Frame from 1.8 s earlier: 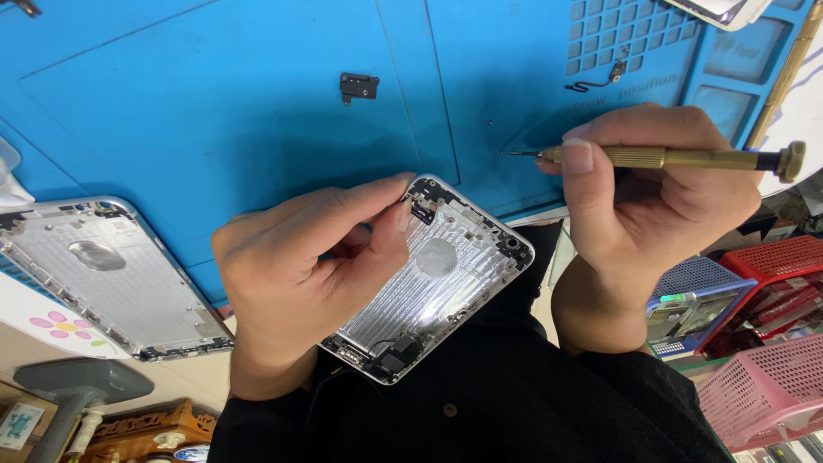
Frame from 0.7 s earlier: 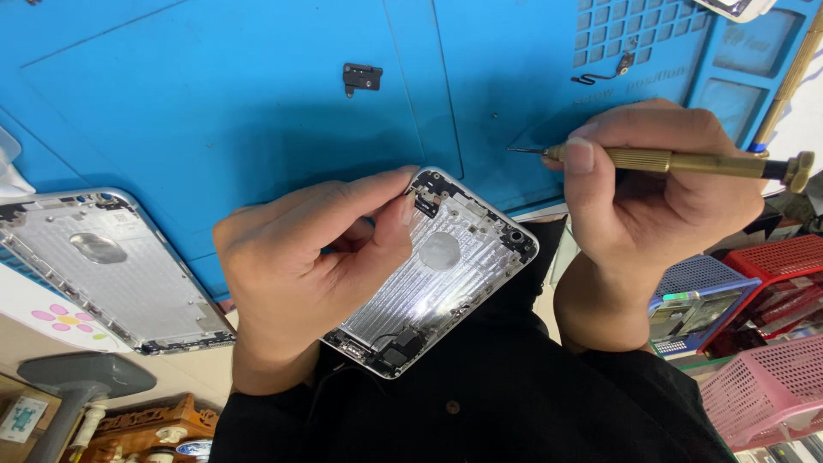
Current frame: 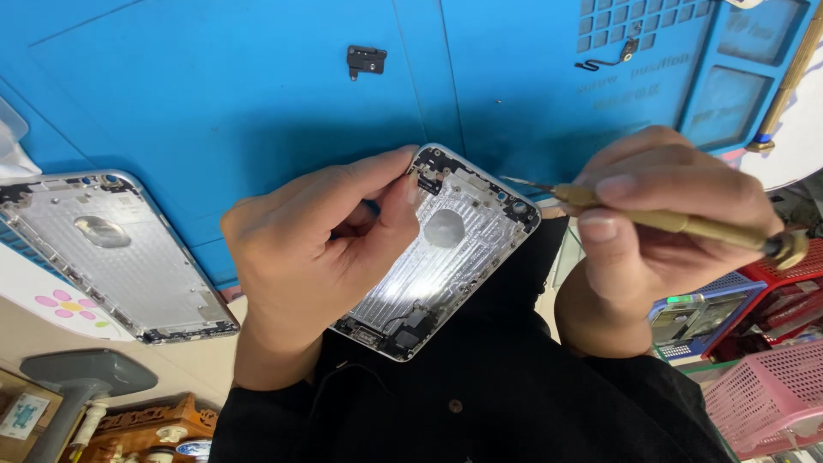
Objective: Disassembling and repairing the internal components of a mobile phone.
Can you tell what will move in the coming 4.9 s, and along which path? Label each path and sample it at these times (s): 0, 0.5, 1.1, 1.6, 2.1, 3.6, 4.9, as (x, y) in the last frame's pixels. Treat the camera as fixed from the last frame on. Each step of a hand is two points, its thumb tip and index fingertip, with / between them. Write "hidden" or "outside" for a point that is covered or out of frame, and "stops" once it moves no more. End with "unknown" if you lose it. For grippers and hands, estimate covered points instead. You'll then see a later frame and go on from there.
silver phone back housing: (428, 255) (444, 234) (440, 226) (439, 222) (440, 220) (443, 221) (432, 241)
brass precision screwdriver: (656, 217) (575, 231) (557, 223) (556, 218) (558, 215) (547, 219) (524, 195)
left hand: (411, 177)/(399, 153) (414, 164)/(409, 145) (416, 160)/(405, 137) (415, 157)/(403, 132) (414, 157)/(403, 133) (414, 158)/(403, 136) (402, 156)/(388, 139)
right hand: (605, 212)/(638, 185) (521, 204)/(542, 188) (510, 189)/(525, 174) (501, 189)/(520, 173) (500, 183)/(517, 166) (500, 192)/(518, 177) (517, 191)/(540, 187)

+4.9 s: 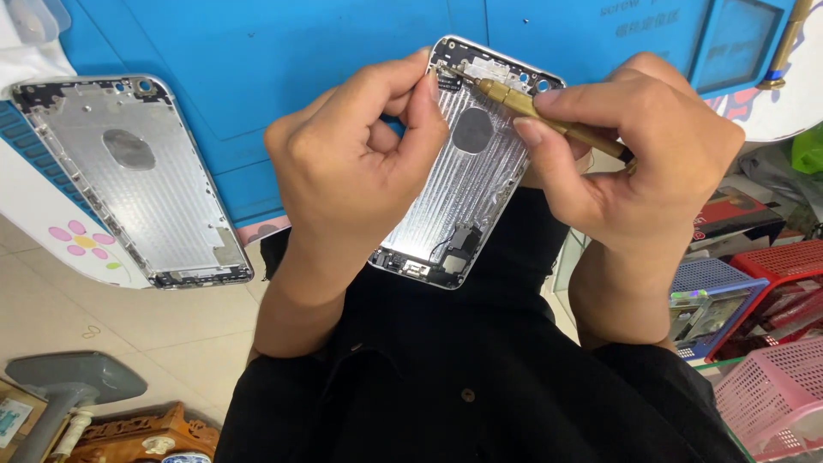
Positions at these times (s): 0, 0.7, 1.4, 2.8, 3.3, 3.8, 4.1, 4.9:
silver phone back housing: (460, 167) (454, 169) (445, 177) (433, 344) (460, 418) (467, 355) (463, 310) (394, 129)
brass precision screwdriver: (550, 118) (537, 117) (520, 127) (575, 251) (608, 339) (597, 248) (588, 206) (637, 96)
left hand: (431, 77)/(420, 54) (427, 83)/(415, 70) (419, 86)/(409, 85) (448, 266)/(462, 245) (467, 363)/(488, 335) (472, 424)/(482, 296) (458, 363)/(463, 257) (409, 199)/(376, 81)
right hand: (543, 117)/(568, 106) (520, 125)/(563, 109) (511, 128)/(551, 132) (591, 384)/(574, 219) (597, 453)/(612, 313) (576, 341)/(594, 233) (553, 299)/(588, 198) (706, 140)/(660, 80)

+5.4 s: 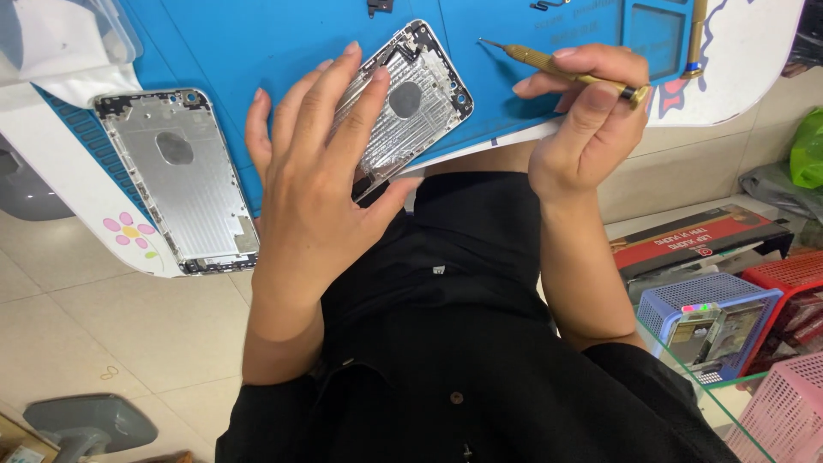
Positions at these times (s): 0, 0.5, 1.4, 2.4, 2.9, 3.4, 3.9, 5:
silver phone back housing: (385, 120) (358, 121) (358, 121) (358, 121) (358, 121) (358, 121) (388, 113) (391, 120)
brass precision screwdriver: (566, 71) (564, 262) (547, 318) (537, 336) (535, 326) (564, 181) (522, 142) (489, 70)
left hand: (411, 183)/(381, 77) (468, 309)/(440, 265) (463, 365)/(437, 360) (446, 389)/(430, 371) (435, 384)/(416, 343) (328, 136)/(326, 120) (347, 80)/(350, 61) (352, 126)/(361, 88)
right hand: (605, 94)/(573, 63) (654, 262)/(576, 248) (623, 332)/(556, 308) (614, 358)/(547, 321) (618, 345)/(551, 309) (644, 208)/(584, 174) (579, 150)/(535, 130) (500, 101)/(478, 79)

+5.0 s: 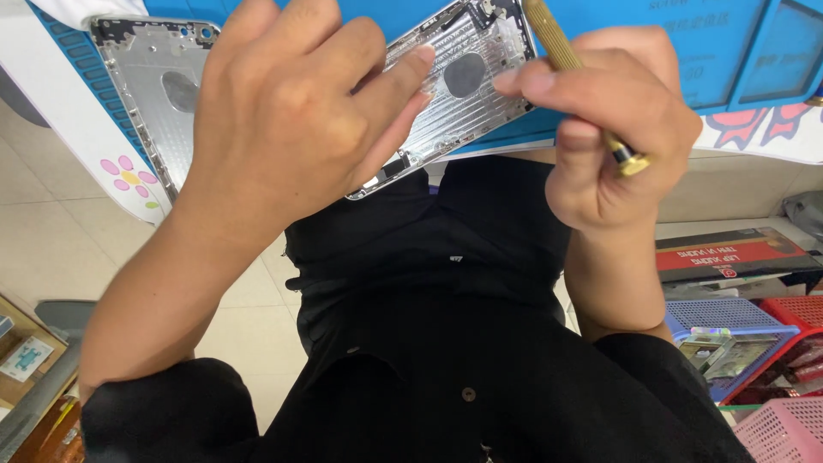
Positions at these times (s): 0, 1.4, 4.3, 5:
silver phone back housing: (431, 100) (426, 105) (408, 108) (416, 104)
brass precision screwdriver: (572, 71) (518, 47) (483, 15) outside
left hand: (385, 104)/(404, 60) (388, 99)/(405, 53) (398, 39)/(396, 31) (391, 39)/(381, 33)
right hand: (578, 116)/(554, 78) (507, 80)/(488, 76) (459, 42)/(463, 24) (456, 26)/(462, 22)

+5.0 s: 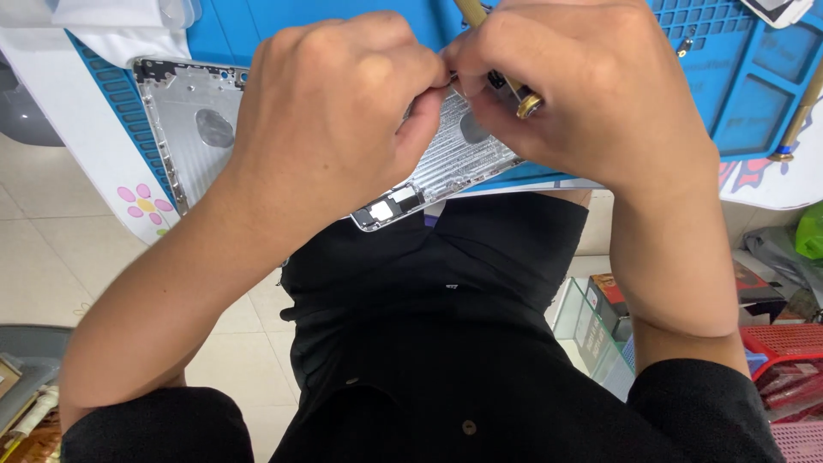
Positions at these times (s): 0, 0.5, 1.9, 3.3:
brass precision screwdriver: (495, 54) (517, 62) (496, 117) (534, 108)
left hand: (430, 94)/(422, 88) (422, 141)/(420, 108) (420, 150)/(421, 109) (439, 156)/(435, 110)
right hand: (485, 84)/(496, 85) (493, 82)/(508, 79) (495, 89)/(477, 95) (510, 93)/(502, 102)

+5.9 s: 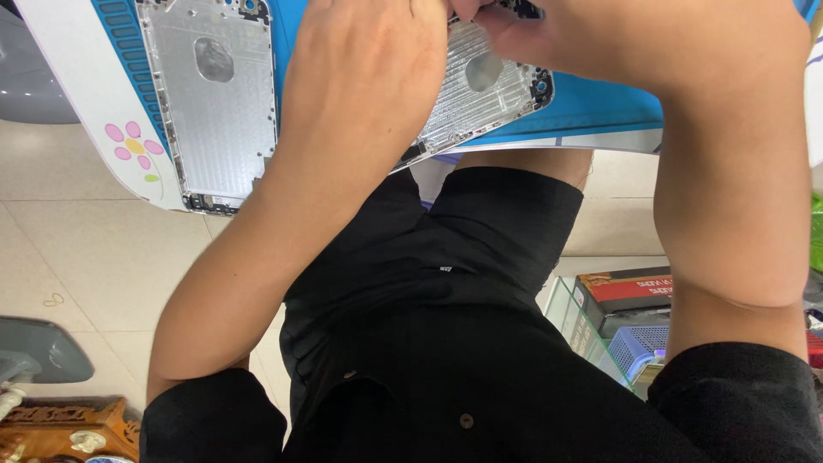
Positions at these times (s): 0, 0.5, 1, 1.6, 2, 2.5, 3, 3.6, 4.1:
silver phone back housing: (457, 93) (452, 91) (445, 91) (474, 101) (483, 105) (474, 154) (447, 240) (481, 290) (504, 303)
brass precision screwdriver: hidden (536, 2) outside (622, 76) (611, 69) (665, 97) (654, 301) (582, 404) (545, 433)
left hand: (398, 27)/(405, 25) (434, 42)/(430, 22) (444, 20)/(433, 7) (456, 32)/(443, 24) (462, 48)/(457, 23) (440, 127)/(433, 107) (401, 215)/(400, 192) (427, 268)/(435, 239) (438, 299)/(433, 268)

